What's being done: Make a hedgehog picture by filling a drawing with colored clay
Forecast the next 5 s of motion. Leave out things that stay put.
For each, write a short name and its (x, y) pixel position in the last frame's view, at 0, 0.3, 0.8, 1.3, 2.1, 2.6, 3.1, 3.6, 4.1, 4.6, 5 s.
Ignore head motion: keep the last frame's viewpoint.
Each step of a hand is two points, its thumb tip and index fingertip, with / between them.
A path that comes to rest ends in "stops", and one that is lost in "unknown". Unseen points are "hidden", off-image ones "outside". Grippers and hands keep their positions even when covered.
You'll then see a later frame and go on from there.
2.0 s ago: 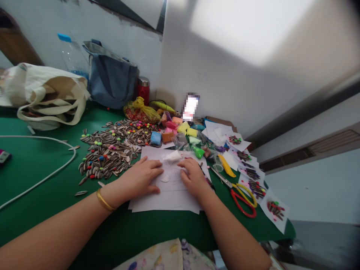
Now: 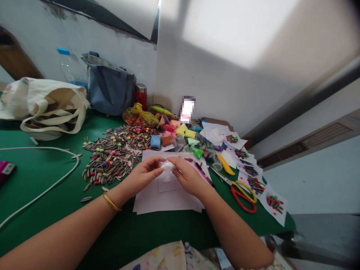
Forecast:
white clay in a clear bag: (166, 167) (165, 174) (164, 172) (167, 170) (169, 175) (163, 156) (159, 157) stops
left hand: (164, 169)/(166, 161) (164, 175)/(162, 171) (164, 170)/(158, 171) (165, 169)/(161, 168) (168, 171)/(164, 178) (154, 154)/(153, 157) (164, 181)/(170, 181) (161, 184)/(169, 185) (159, 182)/(170, 180) (159, 182)/(169, 179) (159, 181)/(169, 176)
right hand: (173, 170)/(166, 159) (170, 177)/(161, 168) (168, 175)/(160, 167) (173, 170)/(166, 164) (165, 179)/(163, 175) (175, 164)/(173, 154) (184, 161)/(179, 155) (184, 161)/(179, 156) (180, 164)/(175, 162) (181, 165)/(176, 163) (194, 157)/(190, 152)

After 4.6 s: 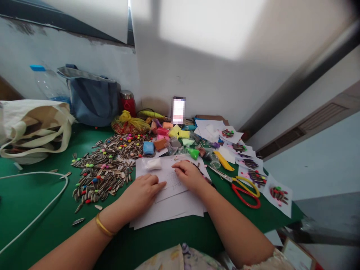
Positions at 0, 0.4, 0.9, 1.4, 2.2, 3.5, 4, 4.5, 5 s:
black clay in a clear bag: (202, 152) (203, 152) (205, 153) (172, 166) (167, 177) (166, 179) (169, 176) (166, 178) (198, 156)
left hand: (156, 191)/(167, 186) (156, 190)/(166, 183) (157, 188)/(166, 183) (152, 175)/(154, 168) (157, 181)/(162, 175) (153, 178)/(154, 181) (153, 176)/(153, 175) (155, 179)/(156, 181) (153, 174)/(153, 169)
right hand: (177, 169)/(172, 167) (190, 159)/(186, 154) (206, 155)/(210, 150) (177, 171)/(175, 154) (167, 183)/(162, 170) (165, 185)/(161, 172) (167, 182)/(164, 168) (165, 185)/(161, 171) (200, 157)/(198, 154)

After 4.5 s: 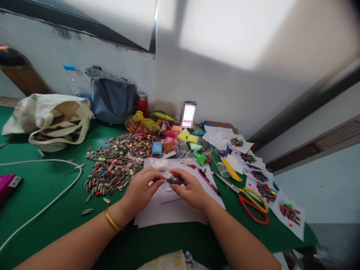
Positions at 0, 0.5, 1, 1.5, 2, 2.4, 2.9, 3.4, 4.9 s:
black clay in a clear bag: (174, 179) (206, 161) (207, 160) stops
tiny black clay piece: hidden (163, 169) (159, 170) (164, 176) (170, 182) (178, 175) (165, 189) (166, 194) (174, 183)
left hand: (163, 179)/(164, 181) (162, 173)/(162, 168) (161, 170)/(161, 172) (167, 175)/(164, 187) (167, 180)/(169, 185) (164, 198)/(170, 172) (163, 195)/(167, 169) (162, 196)/(167, 169) (164, 191)/(168, 173)
right hand: (173, 186)/(169, 172) (208, 162)/(206, 159) (206, 164)/(201, 153) (172, 185)/(169, 176) (173, 183)/(174, 185) (180, 176)/(177, 173) (168, 192)/(164, 191) (175, 198)/(168, 196) (177, 183)/(175, 185)

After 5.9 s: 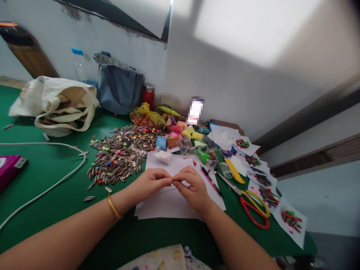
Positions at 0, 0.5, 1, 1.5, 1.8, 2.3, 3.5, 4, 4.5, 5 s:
tiny black clay piece: (172, 180) (168, 183) (169, 188) (166, 188) (171, 184) (168, 189) (171, 181) (172, 177) stops
left hand: (173, 180)/(172, 185) (164, 190)/(169, 173) stops
right hand: (174, 181)/(172, 180) (170, 186)/(169, 186) (172, 191)/(169, 190) (175, 193)/(167, 190) (179, 188)/(171, 185) (176, 194)/(168, 192) (172, 182)/(170, 182) (174, 177)/(170, 175) (173, 177)/(169, 175) (178, 177)/(172, 175)

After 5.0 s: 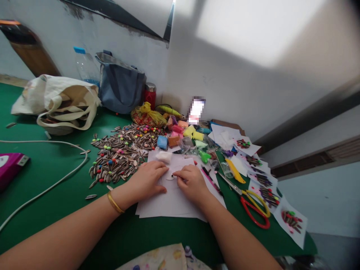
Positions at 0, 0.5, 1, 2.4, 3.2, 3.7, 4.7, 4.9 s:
small red clay lump: (196, 163) (196, 163) (196, 163) (197, 162) (175, 176) (182, 172) (198, 164) (198, 164)
left hand: (165, 190)/(169, 171) (165, 190)/(169, 172) (164, 190)/(169, 171) (164, 191)/(171, 172) (170, 175)/(170, 176) (170, 173)/(168, 176) (170, 174)/(171, 177) (171, 177)/(171, 179)
right hand: (179, 177)/(173, 175) (178, 177)/(171, 174) (178, 177)/(171, 175) (197, 163)/(197, 164) (174, 180)/(171, 174) (180, 174)/(178, 172) (175, 179)/(170, 173) (174, 181)/(169, 174)

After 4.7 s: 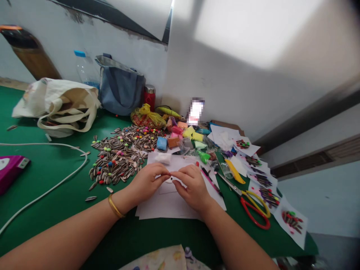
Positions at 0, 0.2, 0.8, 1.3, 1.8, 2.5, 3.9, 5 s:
tiny red clay piece: (170, 175) (171, 178) (171, 188) (168, 186) (167, 190) (170, 190) (168, 197) (166, 199)
left hand: (169, 175)/(171, 178) (170, 178)/(170, 180) (175, 185)/(169, 190) (165, 193)/(171, 173) stops
right hand: (175, 180)/(170, 174) (173, 182)/(169, 175) (170, 188)/(169, 187) (169, 187)/(168, 188) (171, 194)/(166, 193) (176, 194)/(170, 192) (174, 201)/(168, 200) (168, 200)/(168, 201)

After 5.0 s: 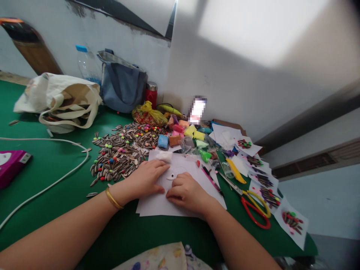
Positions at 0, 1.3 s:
tiny red clay piece: (167, 197) (168, 172)
right hand: (169, 197)/(169, 199) (171, 176)/(167, 175)

